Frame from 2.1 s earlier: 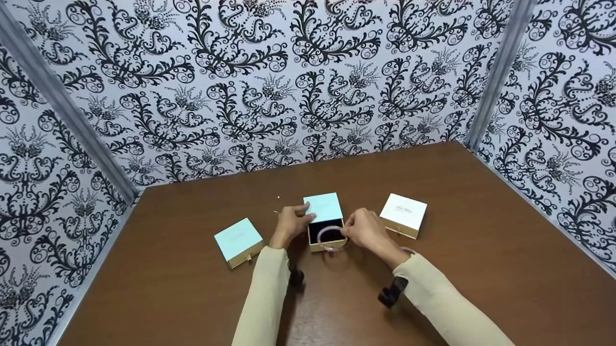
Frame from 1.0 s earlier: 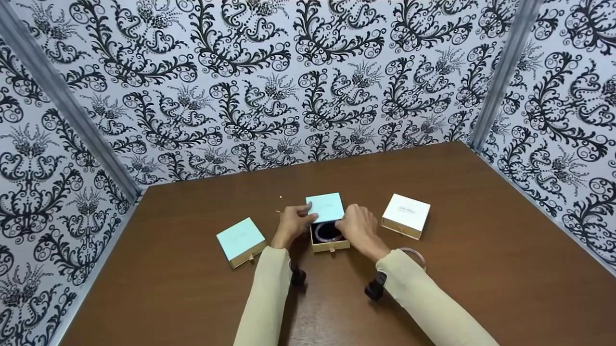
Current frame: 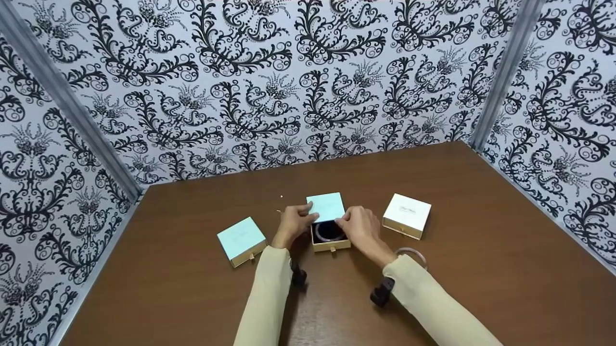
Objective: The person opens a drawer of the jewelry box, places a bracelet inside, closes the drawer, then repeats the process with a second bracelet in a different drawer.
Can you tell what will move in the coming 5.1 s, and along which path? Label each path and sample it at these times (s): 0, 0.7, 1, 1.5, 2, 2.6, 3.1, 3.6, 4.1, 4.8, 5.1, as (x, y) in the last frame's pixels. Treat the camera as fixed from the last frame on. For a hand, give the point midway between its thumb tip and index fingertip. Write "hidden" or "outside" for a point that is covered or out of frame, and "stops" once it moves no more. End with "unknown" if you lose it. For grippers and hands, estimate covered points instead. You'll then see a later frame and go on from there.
right hand: (340, 226) (337, 246) (336, 253) (332, 255) (331, 256) (330, 251) (329, 246) (329, 243) (329, 240) stops

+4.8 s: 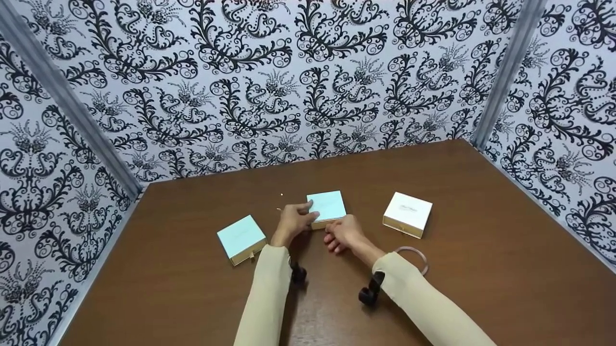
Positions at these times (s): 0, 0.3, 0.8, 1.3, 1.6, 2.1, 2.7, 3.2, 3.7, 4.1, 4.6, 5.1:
left hand: (317, 210) (317, 210) (318, 209) (319, 208) (327, 205) (367, 221) (391, 228) (404, 232) (405, 234) (403, 234) (405, 234) (402, 238)
right hand: (328, 233) (327, 234) (331, 234) (360, 225) (391, 211) (425, 197) (427, 201) (424, 206) stops

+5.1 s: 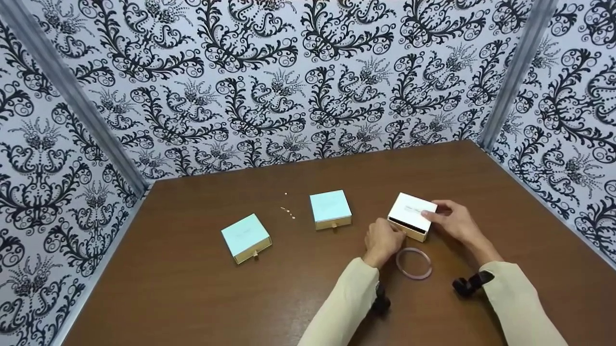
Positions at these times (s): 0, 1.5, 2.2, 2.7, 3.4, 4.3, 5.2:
pale pink bangle bracelet: (414, 263) (414, 263) (414, 263) (411, 272) (409, 272) (404, 245) (402, 232)
left hand: (406, 240) (399, 253) (400, 258) (403, 268) (397, 264) (393, 241) (390, 226)

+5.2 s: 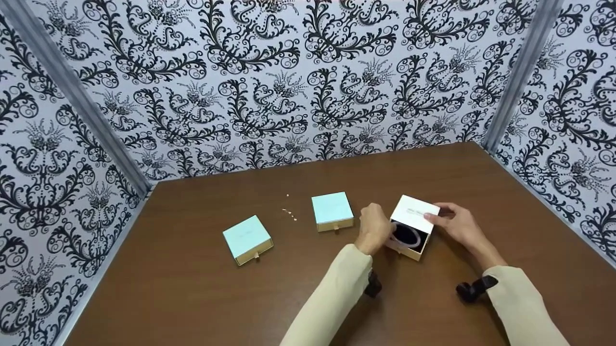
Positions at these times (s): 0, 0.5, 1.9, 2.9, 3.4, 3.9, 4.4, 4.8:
left hand: (392, 229) (393, 224) (403, 256) (405, 257) (405, 254) (408, 250) (409, 246) (412, 242)

